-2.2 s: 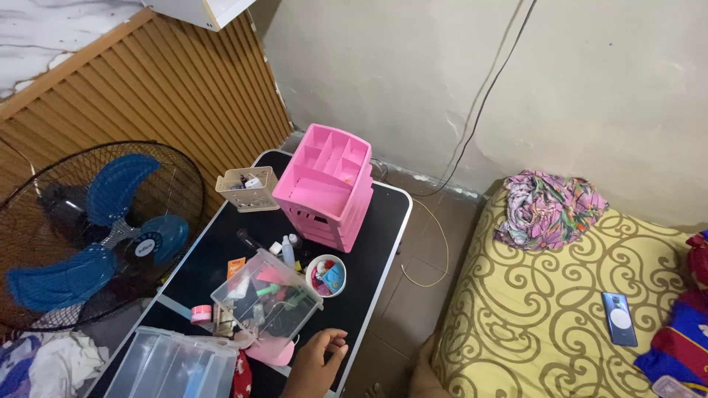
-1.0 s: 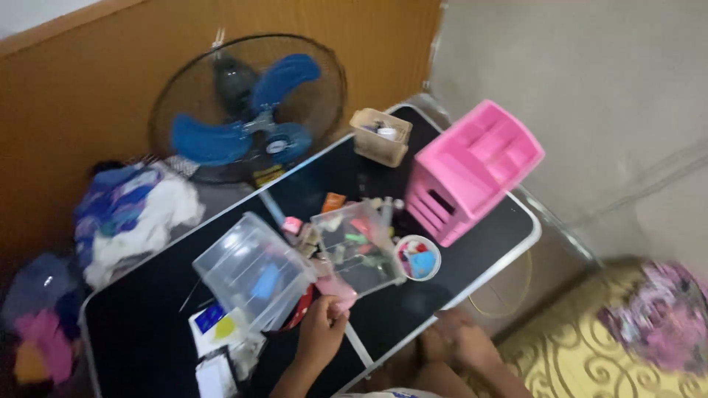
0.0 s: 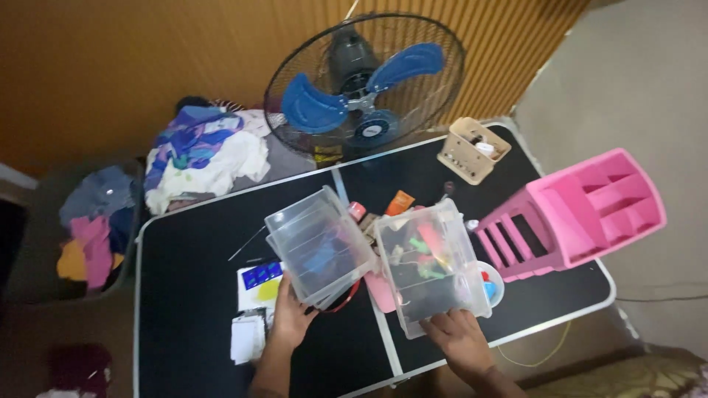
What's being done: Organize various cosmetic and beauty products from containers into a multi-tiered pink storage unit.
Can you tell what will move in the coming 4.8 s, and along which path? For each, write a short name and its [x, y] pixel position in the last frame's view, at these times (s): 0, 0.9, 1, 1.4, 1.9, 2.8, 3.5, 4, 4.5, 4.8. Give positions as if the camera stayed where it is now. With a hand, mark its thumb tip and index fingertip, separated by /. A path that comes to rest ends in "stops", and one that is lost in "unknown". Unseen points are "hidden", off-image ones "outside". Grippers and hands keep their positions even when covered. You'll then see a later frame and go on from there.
clear plastic drawer: [429, 269] [318, 234] [316, 235] [331, 232] [394, 206] [465, 224] [501, 206] [481, 197] [506, 193] [491, 213]
clear plastic drawer: [319, 243] [316, 248] [315, 250] [327, 244] [355, 229] [378, 219] [369, 220] [368, 225] [366, 234] [368, 219]
clear plastic drawer: [321, 259] [307, 264] [306, 265] [311, 260] [323, 248] [325, 233] [331, 233] [333, 245] [356, 280] [366, 294]
left hand: [287, 272]/[291, 272] [286, 264]/[292, 265] [300, 271]/[296, 265] [324, 298]/[304, 265] [325, 257]/[291, 271] [379, 247]/[364, 230] [352, 267]/[361, 243] [357, 277]/[375, 265] [377, 288]/[362, 268] [375, 288]/[330, 258]
right hand: [436, 332]/[424, 321] [350, 288]/[321, 276] [350, 288]/[321, 274] [361, 293]/[335, 283] [412, 229]/[405, 220] [494, 222]/[497, 202] [542, 218]/[533, 196] [499, 237]/[484, 227] [500, 257]/[494, 253] [534, 211]/[533, 212]

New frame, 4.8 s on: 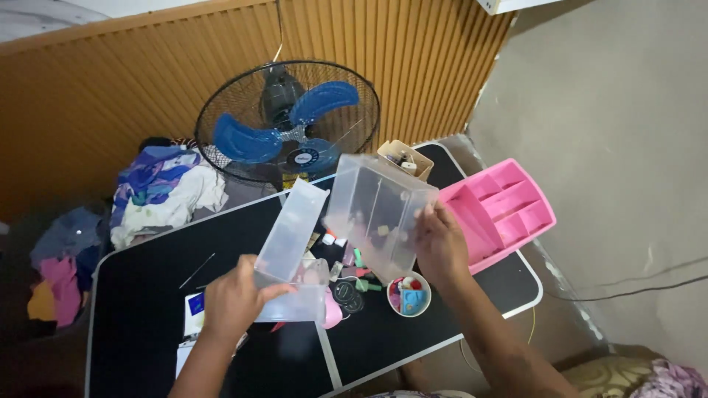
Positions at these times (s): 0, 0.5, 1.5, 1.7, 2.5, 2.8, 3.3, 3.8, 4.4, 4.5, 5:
pink multi-tiered storage unit: [496, 216] [496, 216] [496, 216] [496, 216] [479, 215] [444, 198] [278, 250] [91, 397] outside outside outside
clear plastic drawer: [378, 216] [381, 215] [365, 220] [352, 210] [295, 248] [255, 260] [99, 373] outside outside outside outside
clear plastic drawer: [292, 232] [303, 260] [364, 258] [363, 257] [324, 285] [290, 296] [161, 393] outside hidden hidden hidden
clear plastic drawer: [290, 301] [269, 325] [306, 303] [307, 297] [287, 329] [279, 341] outside outside outside outside outside
left hand: [295, 293]/[254, 269] [273, 273]/[256, 265] [350, 273]/[341, 266] [341, 277]/[330, 271] [304, 308]/[289, 303] [252, 313]/[244, 336] outside outside outside outside outside
right hand: [423, 212]/[421, 213] [393, 233]/[395, 220] [415, 252]/[416, 238] [506, 237]/[531, 234] [496, 262]/[501, 223] [466, 245]/[471, 208] [311, 289]/[302, 250] [120, 379]/[101, 356] outside outside outside

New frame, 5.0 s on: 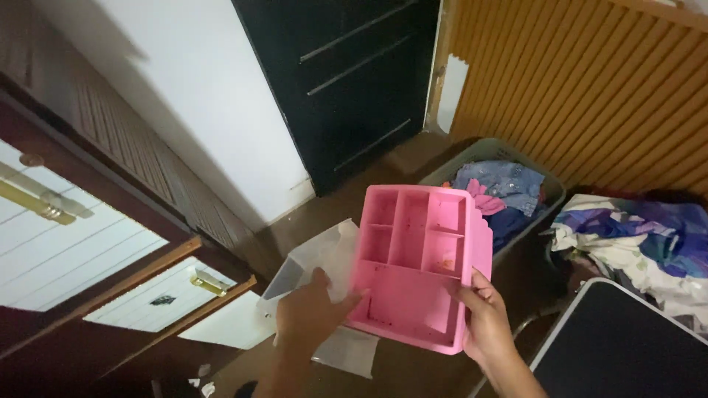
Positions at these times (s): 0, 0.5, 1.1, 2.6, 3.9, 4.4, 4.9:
pink multi-tiered storage unit: [418, 268] [424, 190] [473, 74] [497, 42] hidden hidden [485, 56]
clear plastic drawer: [313, 269] [333, 190] [406, 77] [459, 34] hidden hidden [446, 50]
clear plastic drawer: [345, 352] [350, 256] [401, 117] [430, 70] hidden hidden hidden
black door: [345, 83] [345, 83] [345, 83] [345, 83] outside [328, 6] hidden
left hand: [363, 289]/[324, 284] [374, 208]/[354, 213] [425, 74]/[404, 81] [461, 67]/[460, 56] unknown
right hand: [448, 286]/[445, 266] [448, 209]/[448, 194] [497, 96]/[506, 88] [501, 74]/[512, 73] outside outside [494, 75]/[518, 69]

